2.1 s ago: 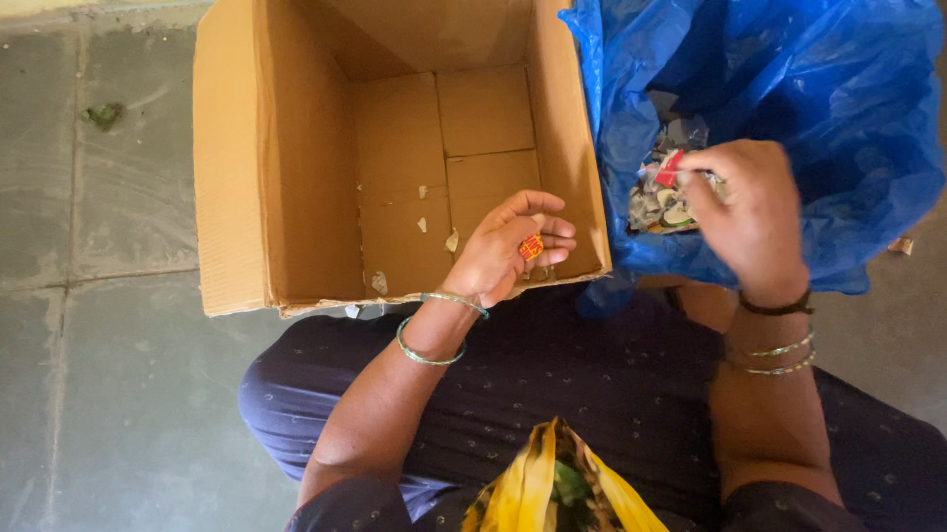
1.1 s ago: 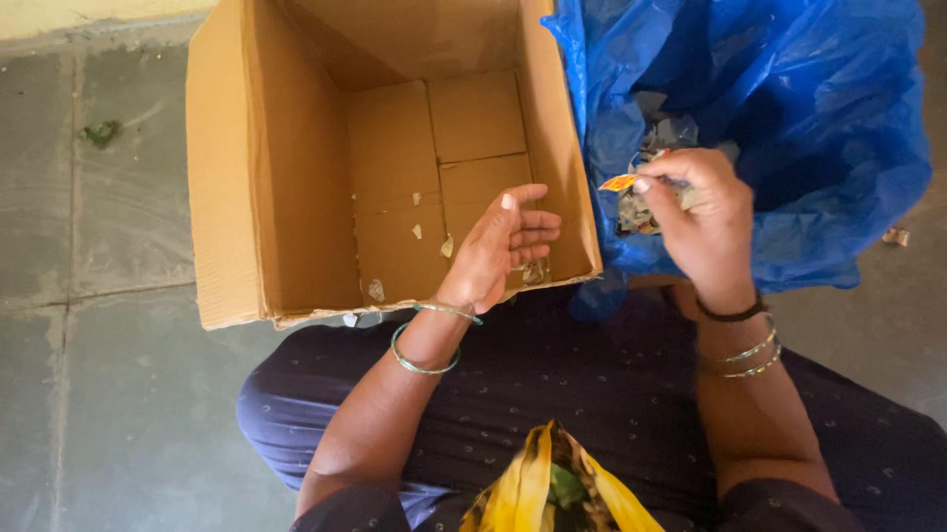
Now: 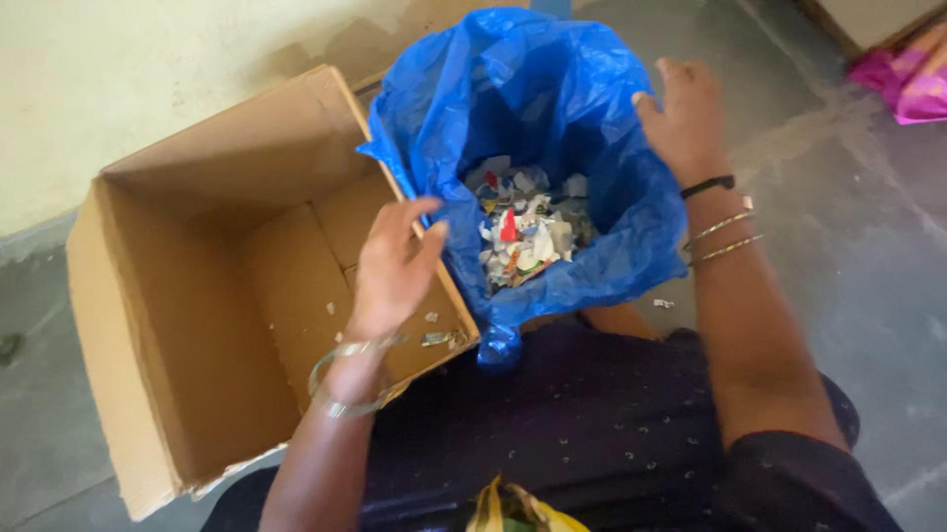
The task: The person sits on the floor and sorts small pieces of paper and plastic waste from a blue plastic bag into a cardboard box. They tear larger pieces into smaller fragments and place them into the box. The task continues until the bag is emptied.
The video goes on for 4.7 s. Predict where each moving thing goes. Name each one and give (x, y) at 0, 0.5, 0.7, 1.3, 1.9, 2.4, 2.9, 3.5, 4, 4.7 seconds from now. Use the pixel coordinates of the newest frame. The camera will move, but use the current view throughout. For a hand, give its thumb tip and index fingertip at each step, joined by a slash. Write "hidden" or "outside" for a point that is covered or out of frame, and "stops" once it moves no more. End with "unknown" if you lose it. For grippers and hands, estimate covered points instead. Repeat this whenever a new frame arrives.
blue plastic bag: (533, 170) (543, 183) (543, 183) (552, 182) (313, 260) (307, 286) (380, 275) (353, 308) (378, 297) (372, 314)
pile of paper and plastic scraps: (525, 229) (525, 229) (537, 245) (509, 221) (336, 245) hidden hidden hidden hidden hidden
left hand: (437, 233)/(430, 211) (434, 170)/(424, 151) (436, 173)/(437, 172) (356, 50)/(348, 42) (136, 155)/(131, 139) (250, 408)/(305, 345) (320, 366)/(320, 342) (351, 386)/(327, 351) (343, 376)/(336, 367) (334, 387)/(345, 363)
right hand: (639, 97)/(661, 62) (639, 96)/(655, 87) (648, 85)/(658, 84) outside (413, 220)/(431, 218) (326, 422)/(311, 410) (527, 117)/(527, 96) (462, 152)/(450, 137) (368, 294)/(335, 282) (364, 176)/(342, 167)

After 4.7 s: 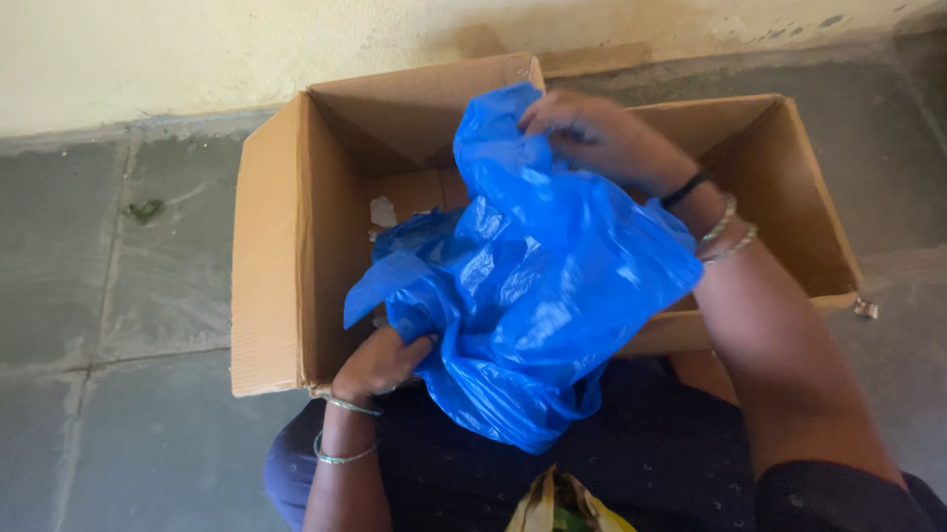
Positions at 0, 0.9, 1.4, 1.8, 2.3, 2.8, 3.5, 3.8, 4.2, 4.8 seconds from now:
blue plastic bag: (525, 273) (504, 235) (568, 215) (621, 151) (731, 158) (725, 193) (704, 191) (707, 205) (709, 196) (705, 208)
left hand: (429, 340)/(441, 323) (376, 319)/(428, 289) (344, 288)/(378, 273) (523, 30)/(524, 19) (828, 290)/(845, 246) (714, 252)/(693, 222) (647, 283)/(642, 234) (616, 355)/(608, 296) (646, 281)/(632, 248) (588, 254)/(570, 179)

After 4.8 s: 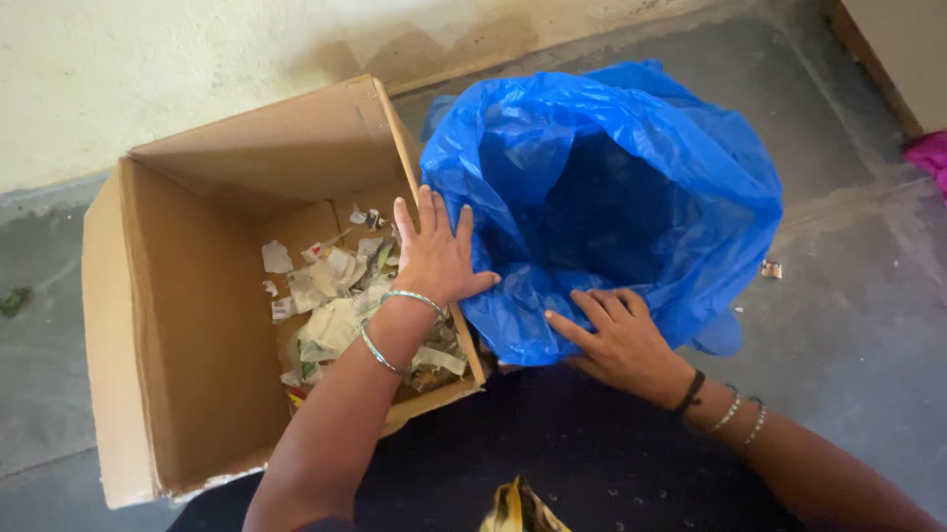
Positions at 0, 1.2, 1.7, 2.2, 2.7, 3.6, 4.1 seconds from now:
left hand: (494, 280)/(461, 203) (453, 412)/(432, 395) (425, 386)/(427, 389) (451, 377)/(453, 377) (459, 369)/(449, 346) (426, 464)/(426, 425) (408, 439)/(409, 433)
right hand: (573, 362)/(550, 313) (544, 347)/(548, 324) (509, 364)/(530, 342) (480, 378)/(503, 346) (488, 350)/(513, 325) (522, 472)/(524, 433) (558, 369)/(533, 323)

